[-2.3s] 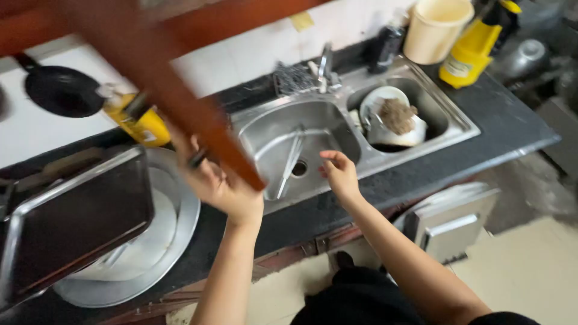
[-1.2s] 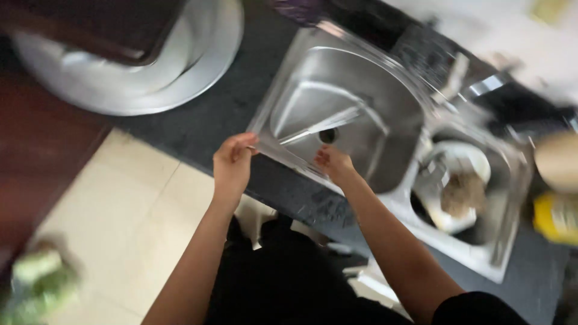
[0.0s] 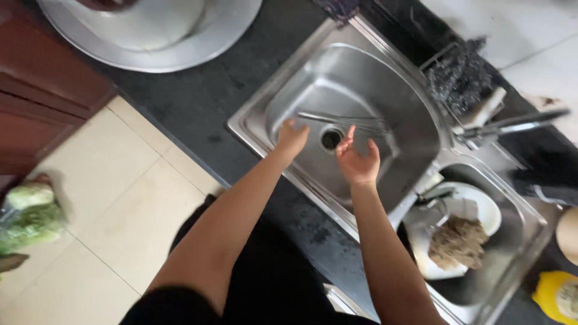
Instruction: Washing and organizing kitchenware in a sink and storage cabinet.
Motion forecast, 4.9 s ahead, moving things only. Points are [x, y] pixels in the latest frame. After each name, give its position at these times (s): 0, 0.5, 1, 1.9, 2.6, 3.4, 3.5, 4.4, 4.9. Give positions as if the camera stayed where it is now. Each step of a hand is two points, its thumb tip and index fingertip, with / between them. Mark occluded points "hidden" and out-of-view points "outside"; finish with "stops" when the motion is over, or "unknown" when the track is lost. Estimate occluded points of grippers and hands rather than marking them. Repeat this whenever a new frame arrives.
metal whisk: [343, 121] [355, 143] [360, 142] [380, 167] [384, 137] [366, 156] [366, 154] [413, 153] [389, 144]
faucet handle: [470, 142] [470, 142] [470, 142] [470, 142] [470, 142] [470, 142] [470, 142] [470, 142] [496, 125]
left hand: [306, 127]/[293, 121] [310, 121]/[314, 114] [268, 135]/[275, 125] [374, 150]/[375, 152] [404, 140]/[402, 142] [357, 195]/[360, 172] [356, 191]/[359, 171] [420, 162]/[414, 157] [429, 153]/[427, 151]
right hand: [371, 140]/[353, 127] [346, 147]/[341, 148] [341, 118]/[331, 116] [477, 154]/[467, 151] [458, 148]/[462, 146] [391, 110]/[387, 113] [394, 107]/[390, 111] [468, 132]/[467, 130] [492, 127]/[493, 122]

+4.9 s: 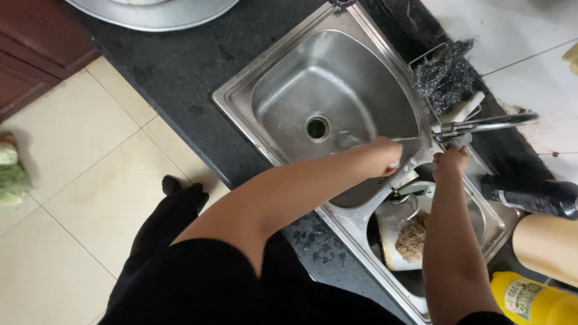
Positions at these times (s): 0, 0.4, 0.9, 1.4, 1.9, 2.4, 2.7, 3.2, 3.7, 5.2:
metal whisk: [363, 148] [369, 153] [382, 205] [428, 200] hidden hidden hidden hidden hidden hidden
brown dish scrubbing cloth: [413, 237] [413, 237] [413, 237] [413, 237] hidden hidden hidden hidden hidden [447, 229]
faucet handle: [459, 141] [486, 155] stops
left hand: [398, 161]/[396, 158] [399, 170]/[391, 166] outside outside unknown
right hand: [453, 145]/[454, 140] [389, 157]/[385, 150] [374, 213]/[372, 217] [413, 257]/[433, 234] unknown

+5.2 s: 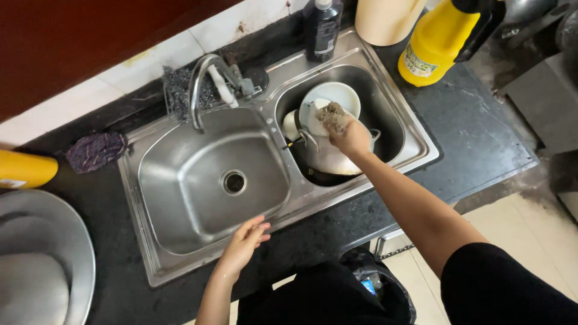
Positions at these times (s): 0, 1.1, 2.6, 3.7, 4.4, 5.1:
brown dish scrubbing cloth: [332, 117] hidden [291, 173] [241, 185] [230, 183] [230, 183]
large white bowl: hidden [325, 111] [266, 180] [223, 190] [200, 176] [207, 174]
left hand: [260, 226]/[263, 218] [233, 225]/[238, 219] [238, 182]/[241, 151] [187, 203]/[181, 166] [173, 194]/[162, 172] [169, 190]/[170, 176]
right hand: [324, 130]/[337, 121] [319, 116]/[326, 116] [301, 187]/[280, 179] [268, 186]/[236, 202] [244, 187]/[230, 188] [227, 184]/[216, 166]

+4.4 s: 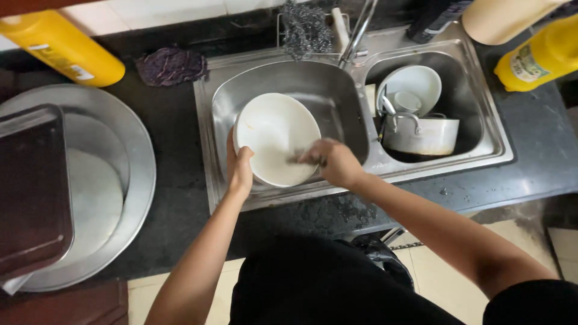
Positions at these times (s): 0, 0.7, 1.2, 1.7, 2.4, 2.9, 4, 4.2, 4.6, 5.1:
brown dish scrubbing cloth: [307, 157] [303, 156] [271, 133] [294, 128] [279, 122] [287, 115] [308, 129] [277, 171] [311, 154] [305, 134]
large white bowl: [277, 140] [292, 141] [299, 145] [281, 136] [296, 142] [298, 141] [287, 142] [284, 128] [287, 141] [290, 154]
left hand: [250, 149]/[238, 124] [256, 144]/[248, 130] [258, 140]/[249, 126] [246, 139]/[237, 120] [260, 142]/[248, 121] [263, 144]/[251, 122] [259, 137]/[244, 116] [262, 128]/[243, 112] [264, 140]/[246, 115] [255, 153]/[249, 114]
right hand: [314, 165]/[301, 162] [294, 157]/[291, 136] [269, 144]/[267, 127] [287, 146]/[288, 125] [266, 138]/[277, 113] [293, 117]/[295, 105] [330, 156]/[290, 146] [282, 181]/[271, 156] [315, 170]/[303, 165] [313, 159]/[292, 147]

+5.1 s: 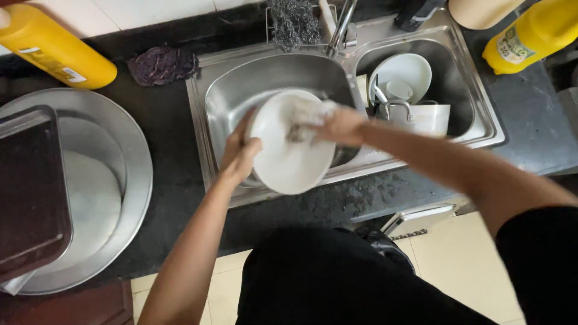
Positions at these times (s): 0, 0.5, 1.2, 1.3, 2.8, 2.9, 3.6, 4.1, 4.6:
brown dish scrubbing cloth: [305, 122] [306, 144] [280, 159] [292, 133] [280, 132] [297, 150] [281, 157] [375, 134] [422, 97]
large white bowl: [291, 142] [269, 129] [249, 121] [255, 130] [289, 149] [281, 147] [308, 133] [256, 148] [243, 148]
left hand: [255, 142]/[247, 104] [245, 143]/[224, 125] [230, 143]/[208, 118] [237, 146]/[217, 113] [252, 140]/[243, 130] [251, 139]/[240, 127] [260, 131]/[249, 120] [234, 167]/[234, 161] [225, 174]/[223, 168]
right hand: [315, 147]/[293, 137] [314, 150]/[308, 149] [279, 164]/[278, 160] [299, 144]/[284, 133] [281, 141]/[277, 115] [294, 159]/[291, 133] [271, 145]/[259, 150] [378, 127]/[365, 115] [408, 105]/[418, 90]

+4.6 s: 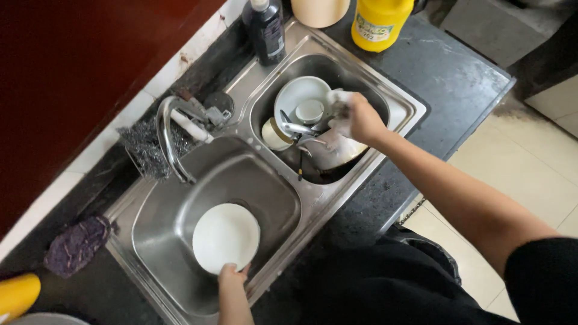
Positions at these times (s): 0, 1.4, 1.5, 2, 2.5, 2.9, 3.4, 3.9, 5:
brown dish scrubbing cloth: [340, 111] [348, 151] [314, 181] [286, 212] [291, 221] [298, 187] [296, 185] [294, 174] [287, 226]
large white bowl: [226, 237] [222, 253] stops
small two-handled metal pot: [334, 147] [314, 149] [292, 166] [300, 202] [289, 210] [290, 207] [289, 207] [286, 208] [280, 208]
left hand: [232, 259]/[229, 253] [251, 224]/[243, 209] [276, 206]/[264, 187] [267, 187]/[260, 173] [267, 167]/[266, 158] [268, 163]/[272, 154] [255, 162]/[271, 155] [260, 156]/[274, 151] [261, 156]/[277, 150]
right hand: [333, 125]/[331, 109] [332, 135]/[332, 141] [299, 173]/[299, 167] [277, 187]/[263, 197] [293, 231]/[282, 217] [291, 204]/[285, 193] [261, 164]/[246, 170] [276, 207]/[267, 199] [288, 218]/[285, 204]

